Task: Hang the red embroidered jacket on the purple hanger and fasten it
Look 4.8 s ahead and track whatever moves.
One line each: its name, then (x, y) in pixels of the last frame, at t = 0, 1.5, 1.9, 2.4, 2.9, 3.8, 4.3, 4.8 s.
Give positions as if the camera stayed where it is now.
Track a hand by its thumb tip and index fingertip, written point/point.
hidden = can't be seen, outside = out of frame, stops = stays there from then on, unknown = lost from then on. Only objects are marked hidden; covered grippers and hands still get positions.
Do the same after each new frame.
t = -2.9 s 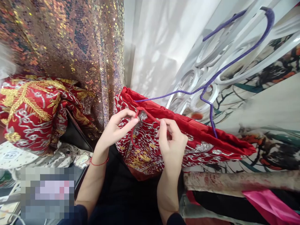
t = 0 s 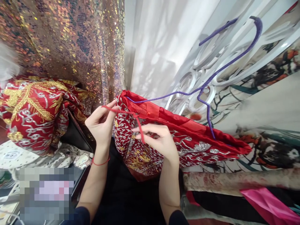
red and gold embroidered jacket: (41, 114) (41, 114) (41, 114) (41, 114) (41, 114) (28, 60) (81, 104) (83, 124)
red embroidered skirt with drawstring: (166, 134) (159, 138) (158, 138) (159, 140) (153, 144) stops
left hand: (115, 107)/(117, 106) (116, 100)/(116, 102) (119, 105)/(118, 104) (127, 97)/(127, 95) unknown
right hand: (138, 134)/(133, 134) (168, 116)/(164, 116) (167, 120)/(167, 115) (155, 110)/(150, 109) (86, 132)/(78, 129) outside/(43, 15) (77, 74)/(83, 57) unknown

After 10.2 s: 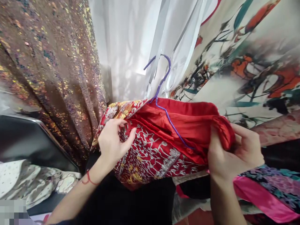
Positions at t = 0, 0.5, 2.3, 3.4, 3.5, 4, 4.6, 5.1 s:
red and gold embroidered jacket: (155, 116) (144, 112) (117, 127) (130, 127) (129, 127) (125, 127) stops
red embroidered skirt with drawstring: (152, 156) (152, 156) (152, 156) (157, 159) (156, 156) (153, 158) (160, 155) (139, 146)
left hand: (132, 124)/(123, 119) (106, 111)/(106, 102) (114, 109)/(106, 114) (182, 129)/(176, 122) (182, 125)/(177, 118) (165, 138)/(169, 132) (166, 133)/(171, 126) (165, 159)/(164, 146)
right hand: (212, 128)/(219, 123) (191, 135)/(199, 129) (192, 132)/(192, 127) (239, 163)/(237, 162) (228, 165)/(230, 168) (183, 163)/(186, 171) (217, 182)/(222, 187) (178, 157)/(174, 156)

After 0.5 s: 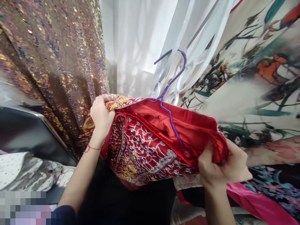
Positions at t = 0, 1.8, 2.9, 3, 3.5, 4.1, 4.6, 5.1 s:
red and gold embroidered jacket: (150, 112) (121, 128) (135, 128) (134, 129) (129, 127) (129, 125) (128, 125) (126, 126)
red embroidered skirt with drawstring: (145, 153) (145, 153) (160, 163) (159, 160) (156, 160) (162, 158) (141, 146) (141, 146)
left hand: (110, 109)/(110, 100) (118, 108)/(110, 113) (192, 135)/(185, 126) (192, 130)/(187, 122) (170, 142)/(175, 136) (172, 137)/(178, 130) (170, 165)/(169, 150) (183, 172)/(179, 170)
right hand: (201, 142)/(209, 135) (202, 138)/(201, 133) (258, 179)/(256, 178) (244, 180)/(247, 185) (189, 171)/(192, 180) (230, 198)/(237, 206) (185, 165)/(181, 164) (174, 129)/(175, 124)

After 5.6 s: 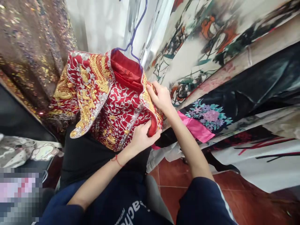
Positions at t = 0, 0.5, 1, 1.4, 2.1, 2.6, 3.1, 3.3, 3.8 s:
red and gold embroidered jacket: (101, 91) (96, 96) (96, 93) (95, 95) (98, 96) (112, 103) (123, 110) (119, 110) (119, 109)
left hand: (159, 130)/(153, 133) (161, 138)/(159, 138) (153, 144)/(153, 142) (162, 148)/(159, 145) (153, 159)/(154, 157) (113, 130)/(112, 131) (114, 116)/(111, 120) (109, 106)/(108, 112) (105, 111)/(98, 111)
right hand: (147, 87)/(147, 91) (145, 86)/(144, 90) (145, 86)/(143, 88) (144, 87)/(141, 89) (145, 88)/(141, 88) (154, 90)/(147, 97) (164, 99)/(167, 107) (143, 111)/(153, 106) (158, 105)/(163, 100)

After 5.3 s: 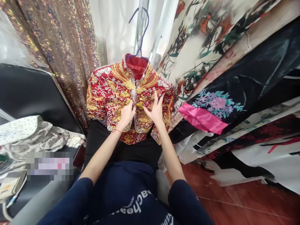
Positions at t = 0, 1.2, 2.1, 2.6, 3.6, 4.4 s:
left hand: (135, 107)/(134, 107) (122, 128)/(123, 129) (125, 130)/(125, 129) (121, 130)/(123, 130) (126, 132)/(124, 130) (122, 131)/(121, 129)
right hand: (144, 107)/(156, 93) (128, 109)/(128, 109) (134, 130)/(135, 130) (130, 132)/(129, 132) (126, 133)/(126, 134) (124, 133)/(125, 135)

